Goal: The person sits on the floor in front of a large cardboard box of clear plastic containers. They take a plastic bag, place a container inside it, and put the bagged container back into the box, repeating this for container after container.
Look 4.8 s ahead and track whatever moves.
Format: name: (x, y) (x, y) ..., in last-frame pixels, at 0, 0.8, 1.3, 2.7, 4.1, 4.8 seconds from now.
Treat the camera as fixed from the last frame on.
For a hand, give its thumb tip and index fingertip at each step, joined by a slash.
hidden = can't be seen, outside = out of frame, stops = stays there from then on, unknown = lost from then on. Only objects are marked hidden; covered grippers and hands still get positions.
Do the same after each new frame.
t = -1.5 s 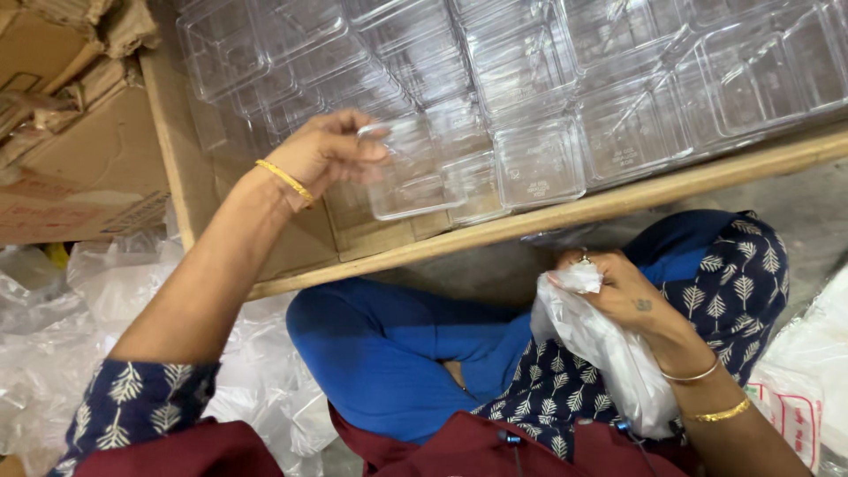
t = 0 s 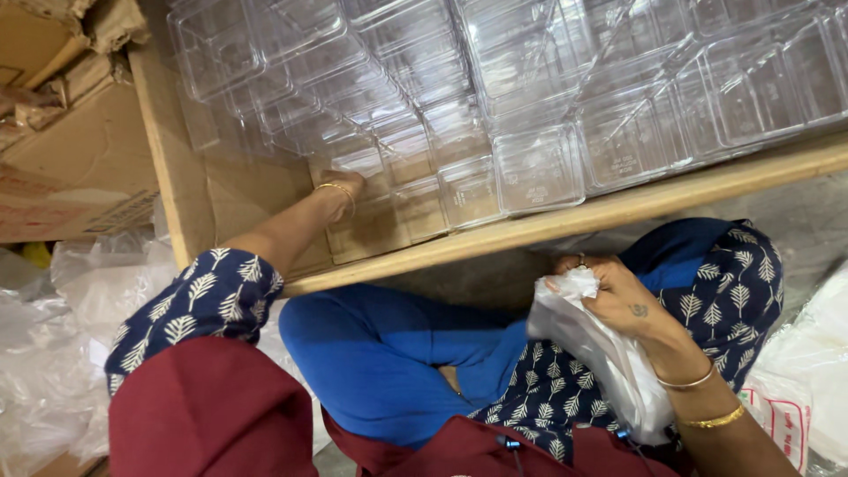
clear plastic container: (360, 170) (460, 186) (543, 151) hidden hidden hidden
bunch of translucent plastic bags: (603, 347) (595, 348) (594, 344) (600, 349) (574, 429) (673, 235)
single translucent plastic bag: hidden hidden hidden hidden (547, 419) (572, 168)
left hand: (365, 177)/(352, 183) (431, 178)/(413, 162) (493, 158)/(474, 159) (439, 173)/(428, 156) (546, 362)/(546, 342) (502, 126)/(489, 108)
right hand: (556, 293)/(561, 299) (546, 284)/(558, 294) (546, 282)/(557, 294) (557, 302)/(550, 292) (608, 339)/(596, 340) (649, 96)/(664, 89)

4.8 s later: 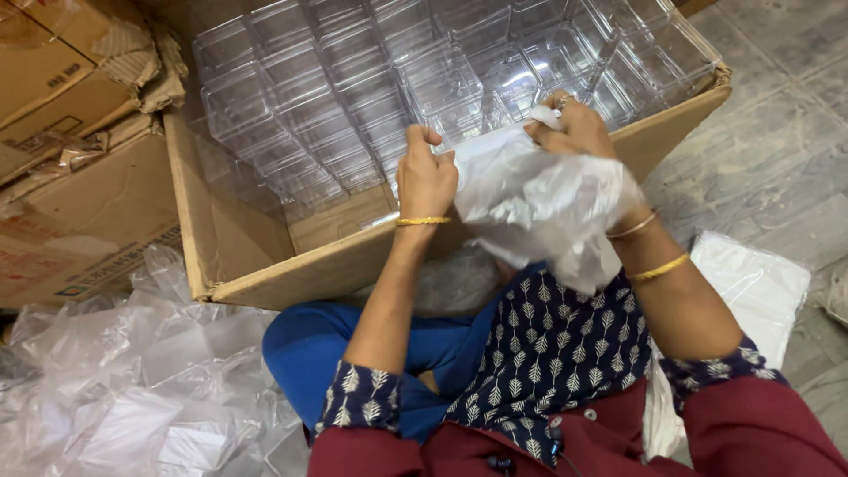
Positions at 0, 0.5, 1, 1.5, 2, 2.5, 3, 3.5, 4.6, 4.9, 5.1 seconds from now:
clear plastic container: hidden (524, 100) (686, 270) (671, 323) (594, 323) (118, 326) hidden hidden hidden hidden hidden
bunch of translucent plastic bags: (576, 219) (604, 228) (771, 264) (783, 300) (670, 262) (560, 252) (573, 293) (526, 326) (525, 343) stops
single translucent plastic bag: (497, 179) (542, 178) (700, 387) (676, 384) (594, 323) (106, 332) hidden hidden hidden hidden hidden
clear plastic container: hidden hidden hidden hidden hidden hidden hidden (388, 237) (460, 172) (479, 159) (479, 159)
left hand: (444, 152)/(433, 140) (465, 165)/(467, 162) (579, 315)/(572, 311) (566, 325)/(558, 310) (579, 347)/(587, 298) (26, 367)/(11, 366) (115, 268)/(86, 271) (381, 215)/(359, 216) (429, 152)/(427, 160) (435, 123)/(420, 140) (371, 121)/(377, 152)
right hand: (534, 127)/(543, 123) (591, 130)/(590, 109) (821, 268)/(716, 144) (739, 260)/(693, 202) (623, 233)/(630, 234) (593, 209)/(586, 180) (575, 231)/(577, 219) (495, 301)/(491, 296) (476, 308)/(480, 312) stops

